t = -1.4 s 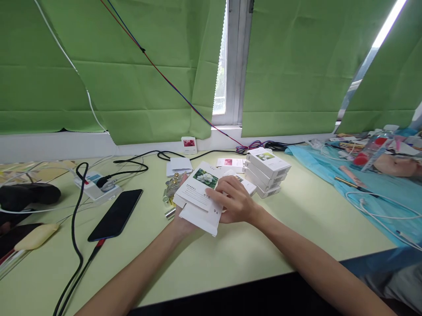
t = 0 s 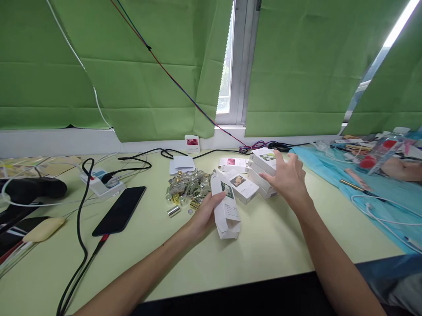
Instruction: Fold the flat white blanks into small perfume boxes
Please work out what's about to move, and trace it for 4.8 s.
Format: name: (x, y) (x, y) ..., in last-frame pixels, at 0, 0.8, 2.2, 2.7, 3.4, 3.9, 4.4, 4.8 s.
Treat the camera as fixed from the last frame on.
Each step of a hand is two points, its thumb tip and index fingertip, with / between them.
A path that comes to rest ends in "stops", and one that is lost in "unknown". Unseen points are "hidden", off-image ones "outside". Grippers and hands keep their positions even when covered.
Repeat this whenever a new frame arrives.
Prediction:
white perfume box with green flower print: (226, 205) (230, 210) (234, 210) (235, 211) (232, 212) (222, 200) (224, 189) (224, 189)
stack of white perfume boxes: (266, 169) (266, 171) (258, 165) (253, 162) (250, 159) stops
left hand: (226, 192)/(227, 194) (234, 197)/(232, 192) (236, 195)/(234, 184) (236, 195)/(237, 186) (238, 199)/(234, 185) (233, 201)/(217, 176) (238, 209)/(222, 174) (236, 210)/(223, 173)
right hand: (262, 172)/(274, 152) (265, 182)/(282, 153) (259, 182)/(285, 155) (255, 180)/(280, 156) (256, 172)/(266, 172) (231, 183)/(229, 167) (218, 208)/(224, 164) (217, 210)/(224, 164)

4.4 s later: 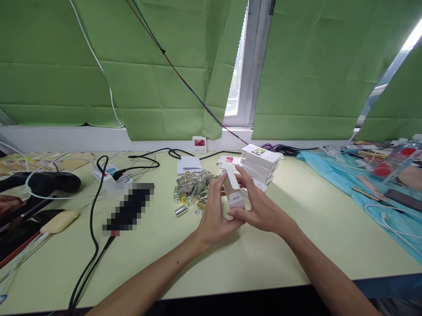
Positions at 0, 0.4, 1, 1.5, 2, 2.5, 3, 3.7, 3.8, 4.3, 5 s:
white perfume box with green flower print: (233, 190) (233, 191) (233, 193) (220, 186) (211, 184) stops
left hand: (247, 212)/(232, 175) (245, 212)/(233, 175) (247, 211)/(238, 178) (230, 190)/(224, 180) (205, 174)/(206, 172) (204, 173)/(209, 174) (206, 173)/(209, 175) stops
right hand: (228, 210)/(235, 166) (227, 211)/(235, 166) (226, 213)/(234, 166) (232, 206)/(236, 166) (229, 221)/(231, 172) (234, 204)/(233, 186) (236, 204)/(233, 192) (237, 203)/(230, 197) (237, 203)/(231, 197) (237, 205)/(234, 196) (236, 206)/(231, 200)

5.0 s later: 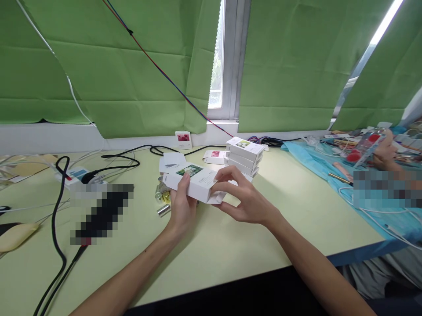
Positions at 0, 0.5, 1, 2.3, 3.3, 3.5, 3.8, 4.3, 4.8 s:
right hand: (218, 202)/(212, 197) (218, 203)/(218, 199) (218, 195)/(220, 192) (218, 193)/(219, 190) (220, 194)/(219, 192) (220, 193)/(219, 192) (220, 194)/(219, 192) (219, 194)/(222, 190) (220, 196)/(226, 193)

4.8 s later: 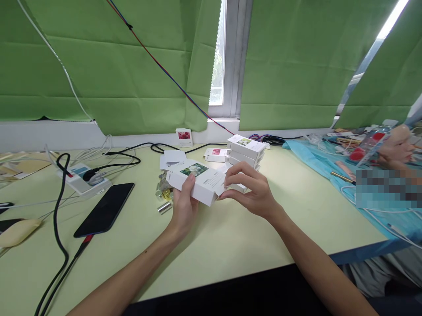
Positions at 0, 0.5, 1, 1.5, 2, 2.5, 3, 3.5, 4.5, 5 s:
left hand: (194, 172)/(196, 171) (193, 172)/(195, 172) (192, 173)/(197, 174) (193, 173)/(195, 172) (195, 174)/(197, 173) (196, 175)/(199, 174) (197, 175)/(197, 172) (197, 176)/(198, 174) (196, 178)/(195, 173) (196, 181)/(196, 173)
right hand: (220, 194)/(226, 191) (220, 195)/(226, 191) (220, 196)/(227, 192) (220, 197)/(227, 193) (220, 198)/(228, 193) (219, 204)/(222, 183) (219, 203)/(219, 184) stops

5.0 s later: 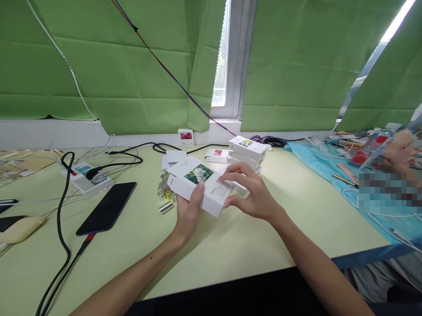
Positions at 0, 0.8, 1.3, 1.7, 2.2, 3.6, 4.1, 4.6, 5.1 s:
white perfume box with green flower print: (200, 184) (203, 186) (205, 187) (205, 186) (203, 185) (227, 197) (230, 198) (230, 196) (234, 202)
left hand: (199, 181)/(199, 173) (199, 177)/(200, 171) (198, 177)/(205, 170) (193, 176)/(206, 174) (197, 177)/(204, 173) (238, 209)/(229, 181) (224, 194)/(226, 180) (228, 196)/(222, 174) (232, 201)/(222, 173)
right hand: (220, 203)/(219, 184) (222, 201)/(220, 180) (223, 200)/(220, 178) (225, 194)/(222, 175) (224, 187)/(223, 170) (219, 206)/(212, 180) (226, 192)/(215, 178) (229, 187)/(217, 177) (231, 184)/(219, 180)

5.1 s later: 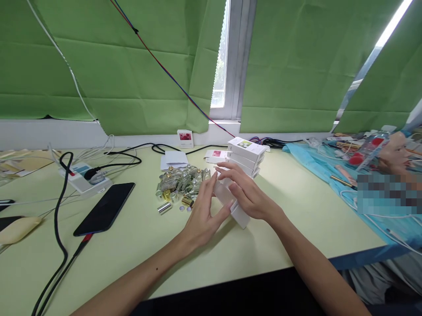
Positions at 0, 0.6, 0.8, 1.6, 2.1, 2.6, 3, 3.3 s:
white perfume box with green flower print: (232, 203) (232, 201) (232, 202) (231, 197) (231, 196) (231, 197) (228, 195) (228, 195)
left hand: (230, 201)/(221, 173) (234, 204)/(220, 174) (234, 203)/(226, 178) (239, 210)/(222, 176) (236, 207)/(223, 179) (234, 206)/(222, 179) (233, 205)/(226, 182) (233, 203)/(221, 176)
right hand: (229, 185)/(217, 180) (230, 184)/(217, 184) (229, 185)/(218, 185) (229, 182)/(224, 180) (229, 181)/(227, 178) (231, 179)/(229, 176) (232, 176)/(232, 175) (235, 177)/(229, 173)

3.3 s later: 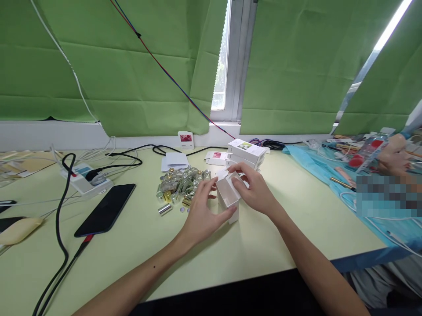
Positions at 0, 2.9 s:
left hand: (234, 205)/(221, 178) (159, 154)/(153, 143)

